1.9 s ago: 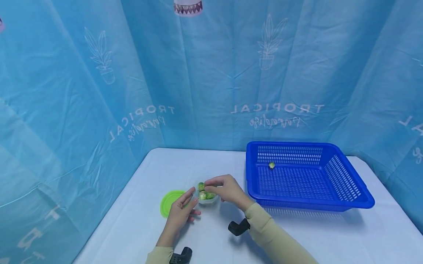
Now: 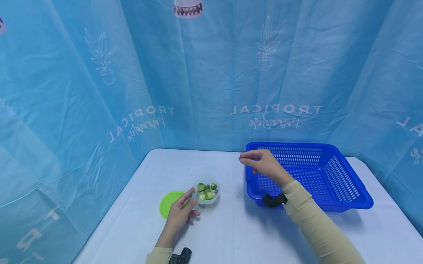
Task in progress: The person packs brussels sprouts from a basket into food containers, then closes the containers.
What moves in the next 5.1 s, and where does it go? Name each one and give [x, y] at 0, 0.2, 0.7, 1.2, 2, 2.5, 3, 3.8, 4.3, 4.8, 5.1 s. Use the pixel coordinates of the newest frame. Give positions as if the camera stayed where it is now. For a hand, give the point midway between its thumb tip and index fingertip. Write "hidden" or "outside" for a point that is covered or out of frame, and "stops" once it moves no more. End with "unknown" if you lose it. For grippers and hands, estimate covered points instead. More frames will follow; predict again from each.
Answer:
right hand: [235, 159] [239, 157] [248, 151] [256, 149] [262, 156] [265, 160] [266, 163] [265, 164] [263, 163] [262, 162] [260, 159]

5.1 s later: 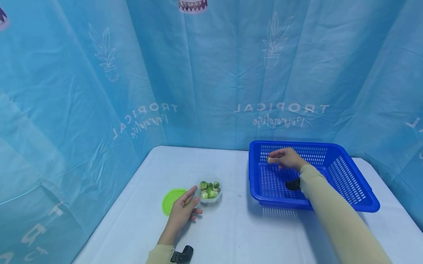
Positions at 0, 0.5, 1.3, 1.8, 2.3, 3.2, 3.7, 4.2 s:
small green brussels sprout: [270, 160] [267, 158] [264, 156] [260, 156] [254, 155] [237, 162] [228, 166] [218, 173]
right hand: [264, 158] [260, 156] [258, 155] [256, 154] [250, 153] [233, 160] [224, 164] [213, 171]

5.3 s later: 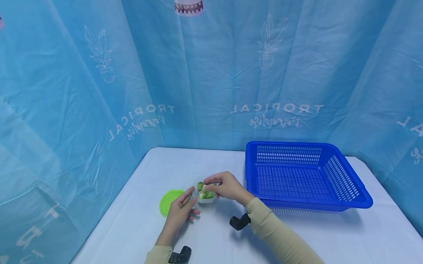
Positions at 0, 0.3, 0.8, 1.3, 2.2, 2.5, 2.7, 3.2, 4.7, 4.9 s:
left hand: [191, 192] [191, 192] [191, 192] [191, 192] [191, 192] [191, 192] [191, 191] [174, 187] [156, 198] [155, 199]
right hand: [200, 185] [199, 188] [203, 183] [205, 182] [204, 185] [205, 183] [206, 181] [195, 193] [179, 210] [178, 209]

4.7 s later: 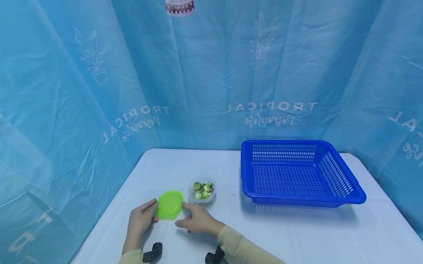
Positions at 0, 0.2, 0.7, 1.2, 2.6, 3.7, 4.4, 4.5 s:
green plastic container lid: [170, 205] [168, 206] [172, 198] [194, 183] [201, 186] stops
left hand: [152, 200] [151, 201] [156, 193] [176, 184] [184, 184] [188, 183] [195, 186] [195, 185]
right hand: [175, 211] [173, 211] [181, 197] [200, 180] [204, 182] stops

